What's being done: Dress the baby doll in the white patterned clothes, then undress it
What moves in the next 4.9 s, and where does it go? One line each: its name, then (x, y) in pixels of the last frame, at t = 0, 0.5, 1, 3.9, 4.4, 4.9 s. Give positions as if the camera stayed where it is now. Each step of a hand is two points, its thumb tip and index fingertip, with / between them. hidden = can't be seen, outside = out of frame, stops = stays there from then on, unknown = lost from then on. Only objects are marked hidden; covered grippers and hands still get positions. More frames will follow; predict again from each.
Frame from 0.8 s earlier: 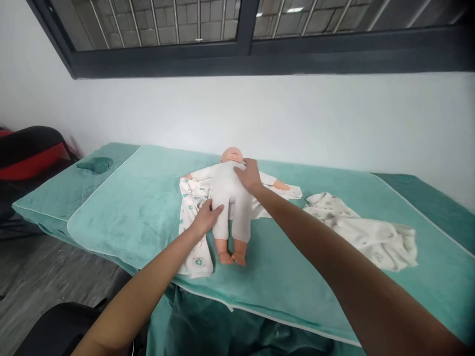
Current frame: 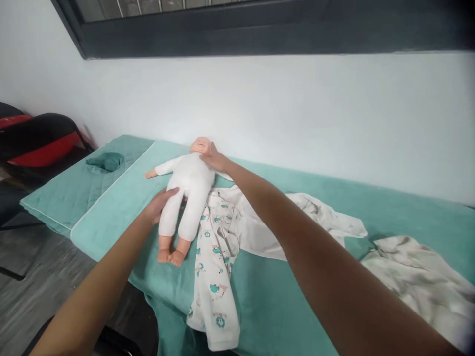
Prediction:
white baby romper with teal print: (234, 225) (251, 227) (264, 252) hidden hidden hidden
cream baby garment with faint pattern: (422, 283) (422, 283) (422, 283) (422, 283) (437, 287) outside
left hand: (180, 188)/(184, 188) (201, 244)/(219, 236) (246, 233)/(256, 226) outside outside (323, 355)/(306, 315)
right hand: (197, 155)/(209, 139) (283, 206)/(285, 204) (285, 277)/(283, 256) outside (473, 321)/outside unknown

